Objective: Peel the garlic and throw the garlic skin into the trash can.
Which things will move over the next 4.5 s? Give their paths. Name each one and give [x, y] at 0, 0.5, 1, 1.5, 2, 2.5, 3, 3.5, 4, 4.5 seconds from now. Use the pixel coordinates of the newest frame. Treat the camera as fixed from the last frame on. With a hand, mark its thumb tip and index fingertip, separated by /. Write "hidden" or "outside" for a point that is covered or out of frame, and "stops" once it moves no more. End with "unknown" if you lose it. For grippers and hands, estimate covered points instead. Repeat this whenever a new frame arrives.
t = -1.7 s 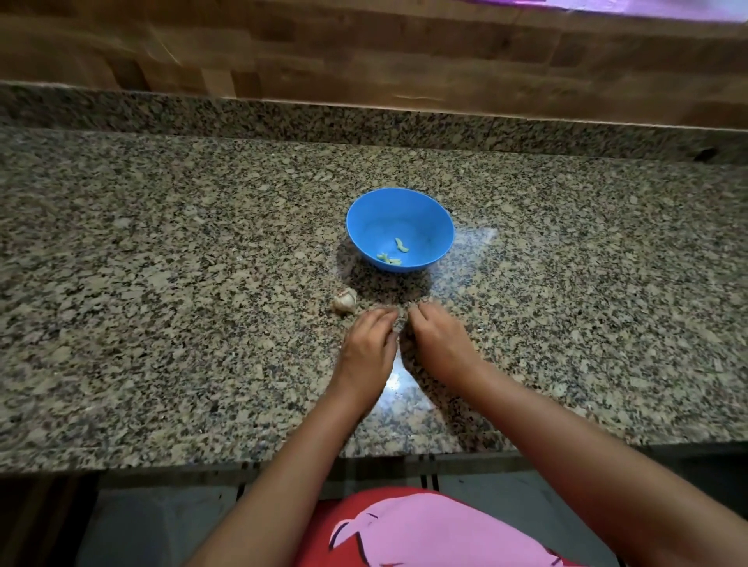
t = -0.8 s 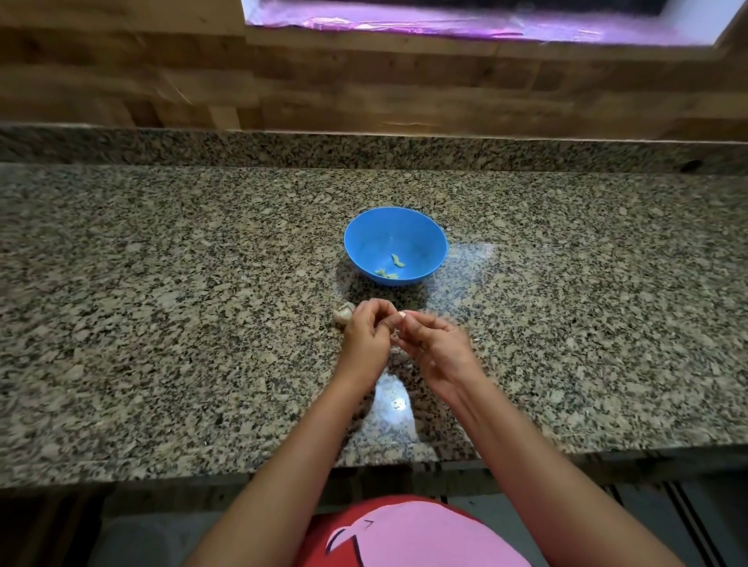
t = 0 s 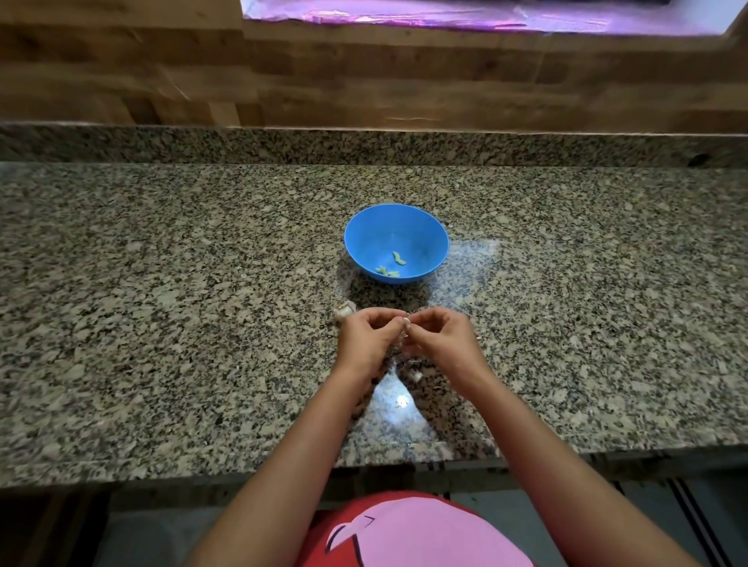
garlic clove: [406, 323] [427, 315] [406, 322] [414, 316] [411, 315] [410, 323] [415, 321] [421, 324] [427, 323] [396, 341]
left hand: [402, 321]/[407, 317] [385, 323]/[386, 322] [403, 319]/[406, 322] [406, 318]/[412, 320] [397, 329]/[400, 329] [411, 322]/[409, 322] [413, 321]/[409, 323] [418, 322]/[416, 317] [421, 322]/[421, 321] [385, 340]/[393, 336]
right hand: [401, 324]/[404, 326] [424, 318]/[426, 310] [406, 325]/[406, 321] [420, 318]/[419, 313] [413, 315]/[412, 310] [413, 327]/[407, 321] [416, 325]/[412, 317] [418, 331]/[426, 317] [433, 324]/[450, 314] [415, 334]/[416, 328]

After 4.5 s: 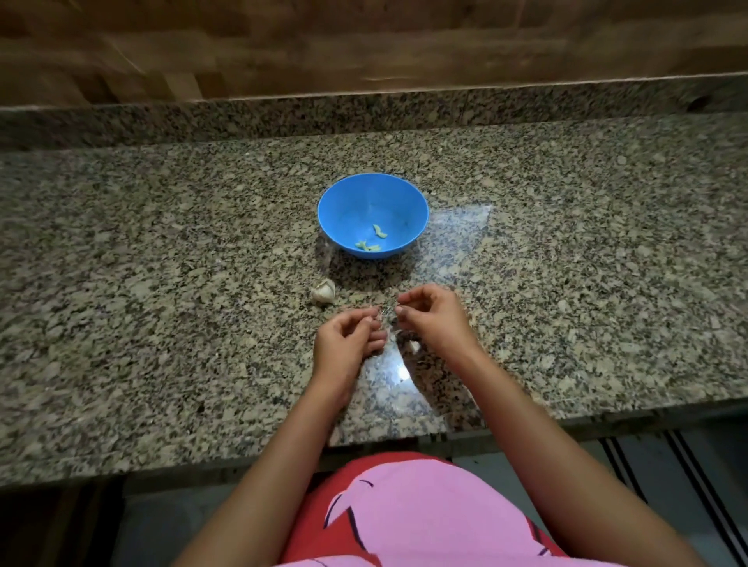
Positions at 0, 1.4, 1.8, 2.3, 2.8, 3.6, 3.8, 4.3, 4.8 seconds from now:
garlic bulb: [324, 292] [337, 290] [346, 286] [352, 283] [356, 285] [349, 293] [341, 295] [327, 299] [313, 303]
left hand: [367, 318]/[374, 313] [348, 305]/[340, 276] [344, 286]/[354, 277] [353, 278]/[358, 268] [360, 284]/[363, 275] [357, 286]/[360, 281] [345, 283]/[352, 284] [337, 281]/[324, 267] [371, 284]/[373, 285]
right hand: [397, 310]/[398, 304] [347, 292]/[345, 289] [346, 287]/[347, 279] [349, 283]/[350, 275] [353, 288]/[361, 287] [362, 292]/[356, 287] [359, 289]/[349, 286] [360, 293]/[354, 291] [370, 300]/[363, 299]

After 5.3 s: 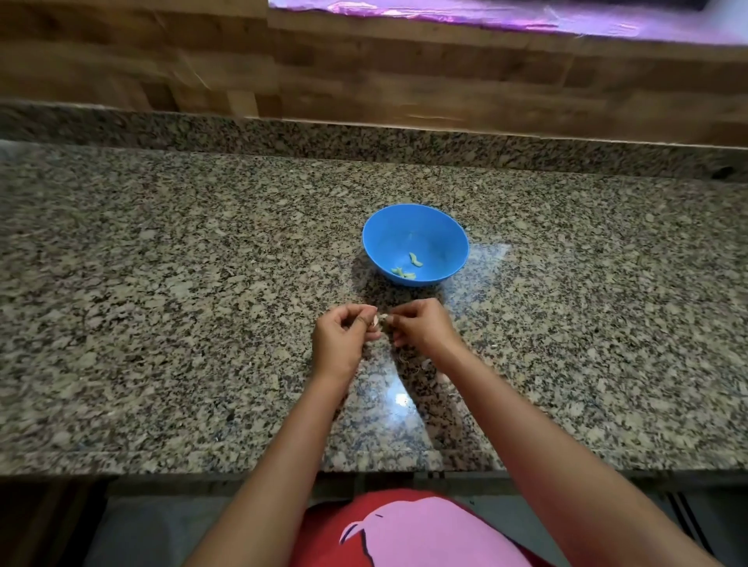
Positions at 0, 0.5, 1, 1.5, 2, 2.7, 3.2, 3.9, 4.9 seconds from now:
garlic clove: [381, 319] [420, 333] [430, 333] [441, 334] [440, 335] [438, 337] [424, 336] [426, 320] [425, 324]
left hand: [371, 309]/[372, 309] [413, 326]/[406, 314] [411, 342]/[411, 328] [435, 331]/[440, 334] [425, 341]/[424, 328] [424, 326]/[426, 330] [418, 322]/[419, 335] [425, 307]/[424, 325] [419, 325]/[419, 325]
right hand: [388, 318]/[386, 318] [422, 332]/[420, 332] [431, 337]/[426, 329] [439, 337]/[441, 330] [446, 342]/[447, 347] [443, 338]/[435, 346] [425, 337]/[424, 344] [428, 320]/[434, 331] [430, 326]/[428, 335]

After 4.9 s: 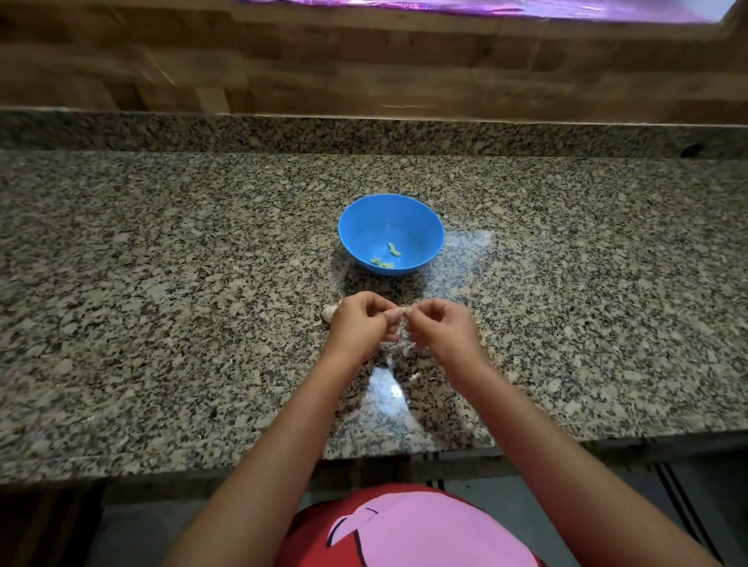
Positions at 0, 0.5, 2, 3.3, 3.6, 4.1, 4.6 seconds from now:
garlic clove: [402, 311] [402, 321] [400, 308] [413, 306] [401, 309] [361, 333] [354, 347]
garlic skin pieces: [401, 348] [401, 348] [401, 348] [401, 348] [397, 352] [391, 358] [385, 364]
left hand: [396, 312]/[396, 312] [399, 322]/[397, 324] [397, 313]/[399, 315] [419, 305]/[409, 310] [400, 307]/[397, 312] [359, 328]/[359, 332] [352, 345]/[355, 348]
right hand: [407, 312]/[405, 322] [405, 325]/[408, 326] [403, 310]/[399, 307] [415, 310]/[415, 306] [428, 304]/[422, 303] [374, 356]/[390, 314] [392, 386]/[384, 369]

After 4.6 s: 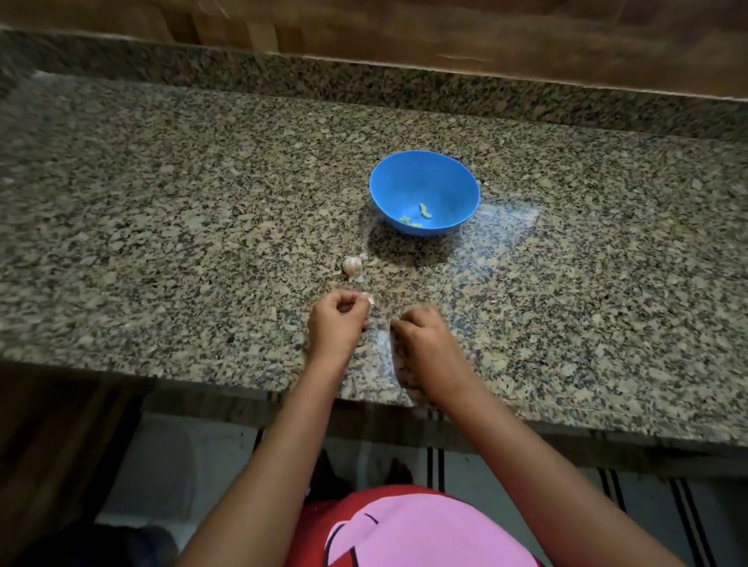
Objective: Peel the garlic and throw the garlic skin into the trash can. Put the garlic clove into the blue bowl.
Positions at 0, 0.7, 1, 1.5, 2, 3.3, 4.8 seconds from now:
garlic clove: [368, 299] outside outside hidden hidden [404, 260] hidden
garlic skin pieces: [396, 320] [10, 518] outside outside outside hidden hidden
left hand: [367, 296]/[369, 300] outside outside outside outside [401, 259]/[411, 257] [378, 257]/[369, 255]
right hand: [400, 343]/[395, 326] [19, 520]/outside outside outside outside [457, 275]/[457, 271] [422, 251]/[414, 247]

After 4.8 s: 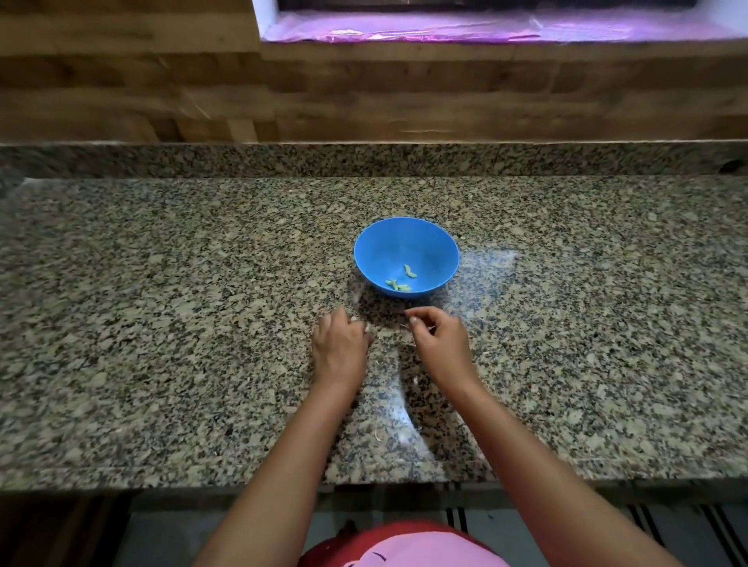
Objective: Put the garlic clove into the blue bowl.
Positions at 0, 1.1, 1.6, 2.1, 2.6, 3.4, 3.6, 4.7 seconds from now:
left hand: [370, 325]/[361, 322] [411, 380]/[399, 355] [405, 359]/[404, 336] [412, 340]/[410, 351] [421, 334]/[418, 352] [412, 330]/[420, 348] [400, 324]/[408, 338] [410, 326]/[409, 343]
right hand: [413, 315]/[404, 311] [429, 349]/[427, 350] [427, 359]/[427, 360] [418, 344]/[422, 340] [419, 344]/[428, 354] [426, 345]/[421, 352] [437, 337]/[415, 324] [418, 342]/[418, 360]

